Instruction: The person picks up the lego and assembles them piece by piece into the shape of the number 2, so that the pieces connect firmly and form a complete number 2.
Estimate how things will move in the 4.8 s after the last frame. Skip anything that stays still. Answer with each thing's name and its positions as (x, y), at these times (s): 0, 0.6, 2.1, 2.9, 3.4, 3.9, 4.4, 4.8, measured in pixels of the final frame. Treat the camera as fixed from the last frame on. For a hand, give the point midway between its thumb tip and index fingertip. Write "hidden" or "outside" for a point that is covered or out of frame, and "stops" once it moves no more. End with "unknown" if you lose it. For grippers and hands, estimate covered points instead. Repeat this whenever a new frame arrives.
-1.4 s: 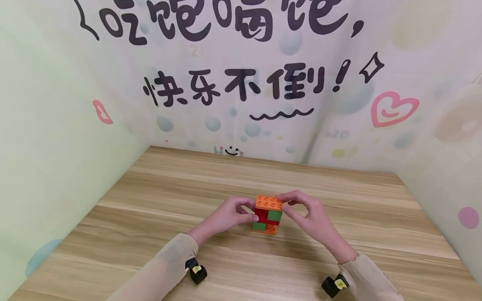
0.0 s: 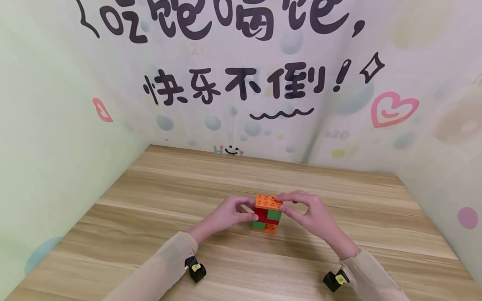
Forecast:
orange, green and red lego number 2: (267, 214) (267, 214) (268, 215) (268, 211) (268, 207) (268, 204) stops
left hand: (259, 213) (259, 213) (257, 213) (257, 208) (257, 204) (257, 202) (257, 209) (258, 209)
right hand: (276, 204) (276, 205) (282, 208) (282, 202) (279, 198) (275, 196) stops

